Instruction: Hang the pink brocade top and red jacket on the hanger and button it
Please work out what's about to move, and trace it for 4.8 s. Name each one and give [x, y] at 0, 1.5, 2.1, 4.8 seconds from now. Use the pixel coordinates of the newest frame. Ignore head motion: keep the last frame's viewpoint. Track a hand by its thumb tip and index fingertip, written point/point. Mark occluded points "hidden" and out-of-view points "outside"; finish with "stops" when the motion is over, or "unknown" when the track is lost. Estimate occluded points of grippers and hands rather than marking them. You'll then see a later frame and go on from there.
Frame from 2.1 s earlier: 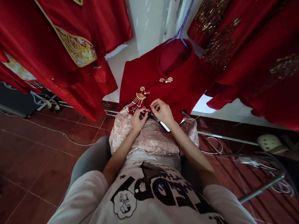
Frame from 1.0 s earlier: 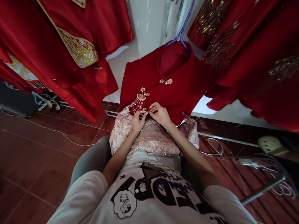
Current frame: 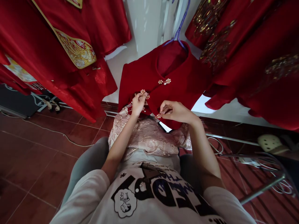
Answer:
red velvet jacket: [160, 86] [168, 82] [167, 86] [154, 97]
pink brocade top: [149, 136] [149, 136] [149, 136] [152, 125]
left hand: [147, 93]/[147, 96] [164, 80]/[162, 77] [166, 80]/[170, 80] [134, 90]/[136, 93]
right hand: [160, 116]/[162, 113] [209, 95]/[222, 93] [202, 93]/[207, 91] [210, 94]/[202, 93]

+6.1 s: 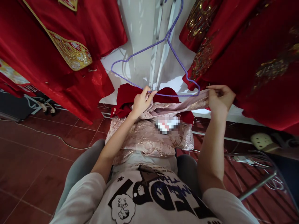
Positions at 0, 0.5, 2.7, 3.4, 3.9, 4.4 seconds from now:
red velvet jacket: [150, 100] [150, 100] [150, 100] [125, 98] [142, 89] [140, 88]
purple hanger: [166, 49] [168, 47] [169, 45] [169, 44] [170, 40] [169, 42]
left hand: [156, 92]/[152, 95] [161, 93]/[159, 94] [135, 69]/[137, 66] [112, 75]/[109, 80] [147, 49]/[138, 59] [144, 67]/[137, 71]
right hand: [210, 93]/[207, 89] [195, 68]/[193, 64] [191, 72]/[194, 70] [189, 73]/[192, 71] [190, 74]/[193, 73] [190, 56]/[187, 71]

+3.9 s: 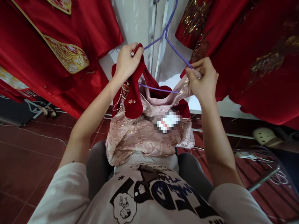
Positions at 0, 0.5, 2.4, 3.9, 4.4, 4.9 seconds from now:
red velvet jacket: [135, 90] [136, 88] [159, 79] [153, 87] stops
pink brocade top: [150, 128] [148, 127] [145, 139] stops
left hand: [142, 49]/[134, 59] [141, 67]/[134, 71] [146, 65]/[145, 70] [154, 92]/[154, 85] [153, 90]/[150, 89] [156, 93]/[155, 93]
right hand: [187, 72]/[190, 71] [186, 53]/[184, 69] unknown

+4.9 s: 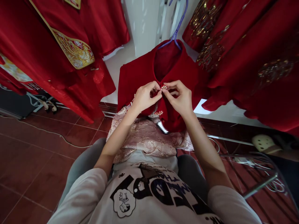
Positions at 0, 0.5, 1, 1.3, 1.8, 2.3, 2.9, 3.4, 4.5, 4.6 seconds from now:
left hand: [160, 92]/[160, 92] [161, 93]/[161, 92] [164, 93]/[163, 92] [163, 99]/[166, 89] [169, 101]/[170, 89] [161, 99]/[162, 91] [135, 95]/[137, 95] [140, 97]/[139, 94] [141, 98]/[141, 96] [141, 98]/[140, 96]
right hand: [163, 91]/[164, 86] [160, 91]/[164, 84] [160, 91]/[163, 83] [161, 93]/[165, 79] [160, 102]/[166, 85] [180, 98]/[185, 87] [172, 109]/[175, 99] [150, 98]/[151, 91] [144, 96]/[143, 94] [144, 96]/[143, 94]

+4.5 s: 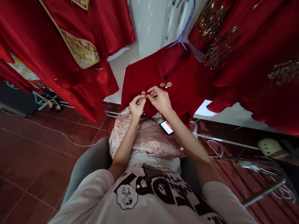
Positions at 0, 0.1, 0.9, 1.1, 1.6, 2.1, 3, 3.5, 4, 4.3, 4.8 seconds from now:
left hand: [145, 98]/[144, 96] [145, 98]/[144, 96] [147, 114]/[142, 109] [145, 115]/[142, 112] [145, 113]/[144, 112] stops
right hand: [148, 96]/[148, 94] [148, 96]/[147, 94] [162, 109]/[162, 109] [161, 112]/[161, 112] [160, 115]/[161, 112] [158, 115]/[160, 113] [148, 113]/[150, 112] [149, 114]/[147, 113] [148, 115]/[146, 113] [148, 115]/[146, 114] [150, 113]/[146, 114]

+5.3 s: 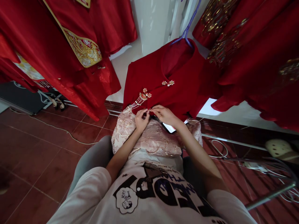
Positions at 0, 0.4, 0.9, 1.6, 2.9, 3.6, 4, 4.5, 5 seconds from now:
right hand: [153, 111]/[148, 112] [153, 112]/[148, 113] [152, 114]/[147, 113] [152, 113]/[149, 112] [152, 111]/[150, 111] [161, 105]/[159, 104] [154, 112]/[153, 110] stops

